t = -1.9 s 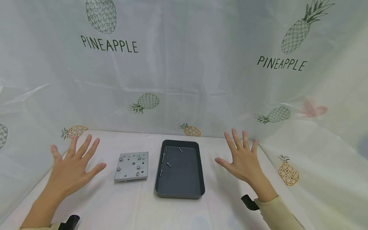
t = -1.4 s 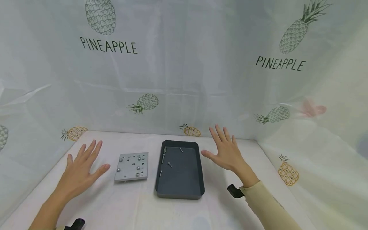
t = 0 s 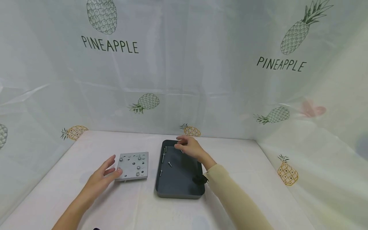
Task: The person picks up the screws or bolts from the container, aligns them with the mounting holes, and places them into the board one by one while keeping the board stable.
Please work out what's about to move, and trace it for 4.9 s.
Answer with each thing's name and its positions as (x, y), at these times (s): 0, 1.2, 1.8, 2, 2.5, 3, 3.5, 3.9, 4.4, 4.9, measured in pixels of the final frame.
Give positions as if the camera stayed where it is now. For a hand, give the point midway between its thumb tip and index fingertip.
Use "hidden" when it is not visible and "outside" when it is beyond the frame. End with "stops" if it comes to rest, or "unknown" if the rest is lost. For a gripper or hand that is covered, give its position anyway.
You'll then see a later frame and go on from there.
long silver bolt: (163, 158) (163, 158) (163, 158) (163, 158) (163, 158) (163, 158) (163, 159) (165, 158) (157, 149) (142, 149)
right hand: (176, 144) (165, 155) (164, 158) (164, 158) (164, 157) (163, 156) (162, 156) (164, 156) (156, 148) (142, 147)

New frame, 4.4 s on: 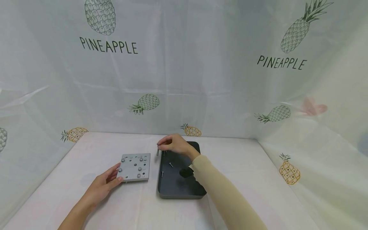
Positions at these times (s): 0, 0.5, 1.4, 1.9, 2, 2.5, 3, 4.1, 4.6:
long silver bolt: (158, 150) (143, 150) (129, 152) (127, 154) stops
right hand: (157, 149) (143, 148) (127, 151) (125, 154) (125, 155) (125, 157) (138, 147) (173, 163) (171, 166)

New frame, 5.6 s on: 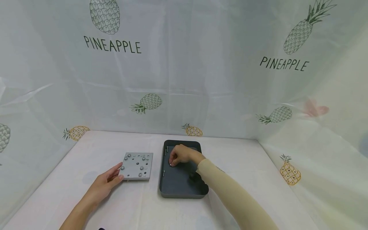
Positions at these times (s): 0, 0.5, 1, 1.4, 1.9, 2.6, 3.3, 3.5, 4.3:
short silver screw: (171, 165) (171, 164) (171, 160) (168, 158) (158, 155) (145, 152) (139, 153) stops
right hand: (171, 167) (172, 167) (172, 162) (168, 160) (158, 156) (145, 153) (139, 154) stops

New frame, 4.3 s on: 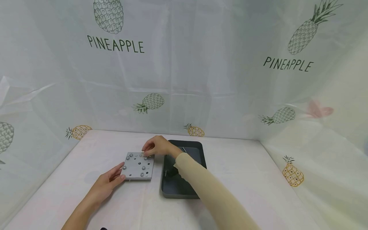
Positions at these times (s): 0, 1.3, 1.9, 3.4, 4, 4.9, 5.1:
short silver screw: (170, 149) (170, 149) (169, 149) (169, 143) (168, 143) (154, 149) (151, 151)
right hand: (143, 154) (173, 150) (170, 152) (170, 146) (168, 147) (153, 152) (151, 154)

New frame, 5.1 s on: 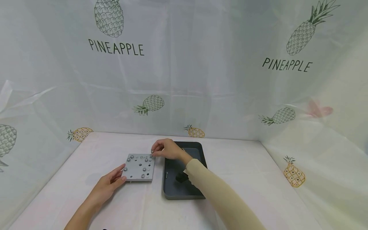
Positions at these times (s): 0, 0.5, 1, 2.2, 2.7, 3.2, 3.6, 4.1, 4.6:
right hand: (151, 155) (150, 157) (150, 158) (175, 144) (186, 147) (186, 152) (185, 152) (181, 152) (180, 152)

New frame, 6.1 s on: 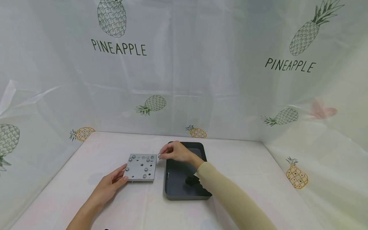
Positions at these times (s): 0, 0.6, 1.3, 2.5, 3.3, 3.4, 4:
short silver screw: (159, 157) (152, 160) stops
right hand: (159, 159) (151, 164) (150, 166) (167, 153) (174, 156) (173, 156) (170, 157)

